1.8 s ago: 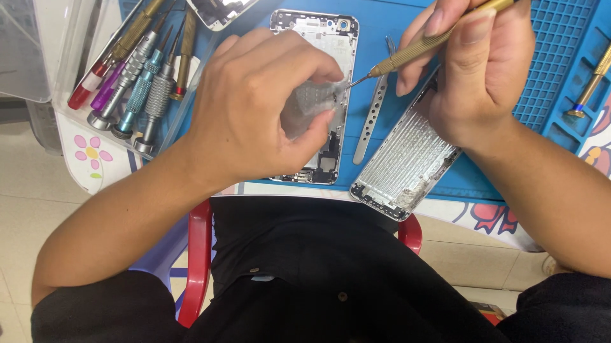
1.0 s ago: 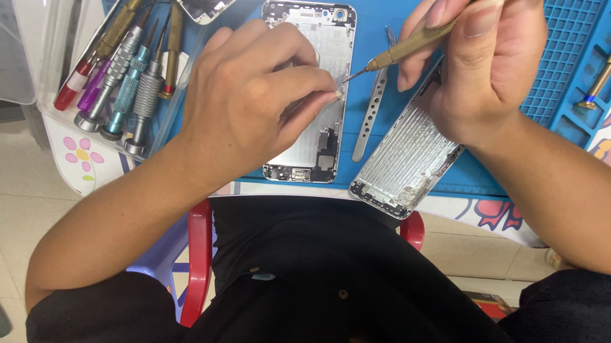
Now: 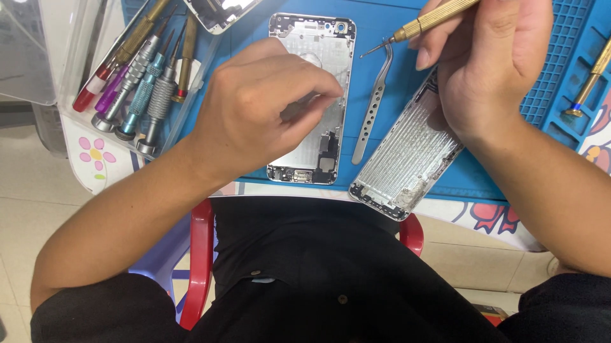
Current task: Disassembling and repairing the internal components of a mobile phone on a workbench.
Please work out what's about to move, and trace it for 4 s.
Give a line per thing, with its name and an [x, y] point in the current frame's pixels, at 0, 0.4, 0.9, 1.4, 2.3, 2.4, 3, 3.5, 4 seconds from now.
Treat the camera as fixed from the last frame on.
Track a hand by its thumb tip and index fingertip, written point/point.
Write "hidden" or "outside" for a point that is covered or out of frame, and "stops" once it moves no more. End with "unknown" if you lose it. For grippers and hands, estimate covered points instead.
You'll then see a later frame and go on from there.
gold precision screwdriver: [439, 15] [437, 17] [431, 20] [431, 18] [428, 24] [428, 26] [425, 27] stops
left hand: [329, 96]/[333, 91] [336, 94]/[342, 84] [336, 96]/[349, 85] [335, 102]/[356, 81] [321, 118]/[331, 105] [328, 118]/[333, 106] [337, 110]/[331, 104] [329, 95]/[328, 89] [324, 106]/[320, 101]
right hand: [503, 1]/[459, 16] [500, 2]/[454, 23] [493, 4]/[450, 24] [494, 6]/[456, 18] [492, 5]/[446, 25] [492, 3]/[446, 24] [491, 5]/[449, 30] [487, 10]/[445, 31] [485, 11]/[446, 31]

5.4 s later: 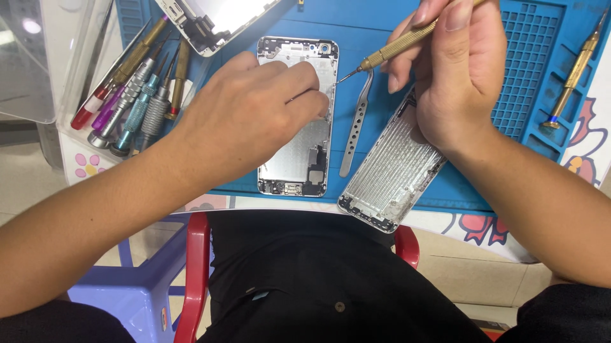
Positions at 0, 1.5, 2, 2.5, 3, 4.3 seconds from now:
left hand: [306, 109]/[315, 106] [308, 112]/[322, 105] [306, 134]/[314, 113] [305, 177]/[313, 119] [303, 175]/[322, 120] [305, 174]/[321, 122]
right hand: [461, 18]/[426, 35] [467, 16]/[431, 37] [475, 16]/[437, 35] [471, 22]/[431, 32] [464, 20]/[425, 38] [457, 27]/[424, 45]

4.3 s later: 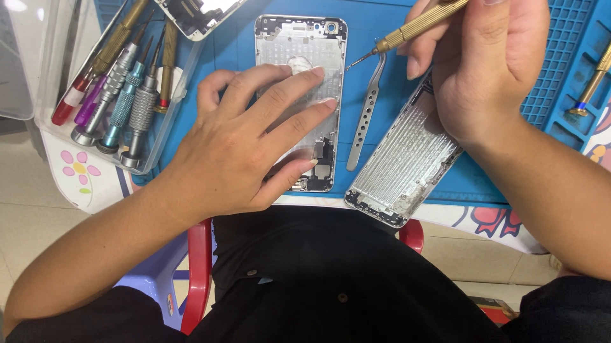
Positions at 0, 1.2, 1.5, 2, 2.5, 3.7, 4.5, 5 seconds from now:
gold precision screwdriver: [423, 23] [389, 67] [396, 62] [391, 68] [394, 73] [389, 74] [390, 82] [386, 83]
left hand: [308, 165]/[326, 108] [304, 136]/[295, 113] [309, 125]/[299, 116] [304, 127]/[292, 123] [307, 132]/[290, 127] [309, 131]/[301, 122] [310, 132]/[298, 128] [310, 131]/[296, 129]
right hand: outside/[446, 20] [416, 53]/[386, 57] [416, 54]/[389, 53] [423, 57]/[390, 63] [427, 62]/[394, 63] [418, 64]/[386, 66] [418, 72]/[388, 69] [416, 74]/[386, 71]

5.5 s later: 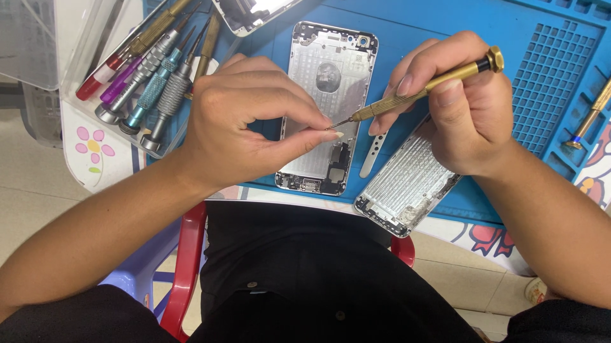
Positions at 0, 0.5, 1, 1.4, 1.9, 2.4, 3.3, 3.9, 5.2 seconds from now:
gold precision screwdriver: [413, 94] [412, 94] [413, 94] [409, 93] [434, 92] [435, 94] [426, 105] [426, 102] [405, 97]
left hand: [330, 133]/[317, 130] [330, 132]/[316, 129] [329, 133]/[317, 127] [323, 128]/[324, 110] [323, 129]/[329, 119] [320, 128]/[325, 123] [318, 127]/[338, 113] [319, 130]/[341, 118] [327, 129]/[320, 126]
right hand: [448, 88]/[412, 83] [444, 91]/[412, 82] [442, 91]/[410, 82] [442, 88]/[414, 78] [452, 101]/[435, 75] [444, 111]/[436, 82] [419, 130]/[421, 96] [421, 124]/[420, 92] [414, 99]/[398, 88]

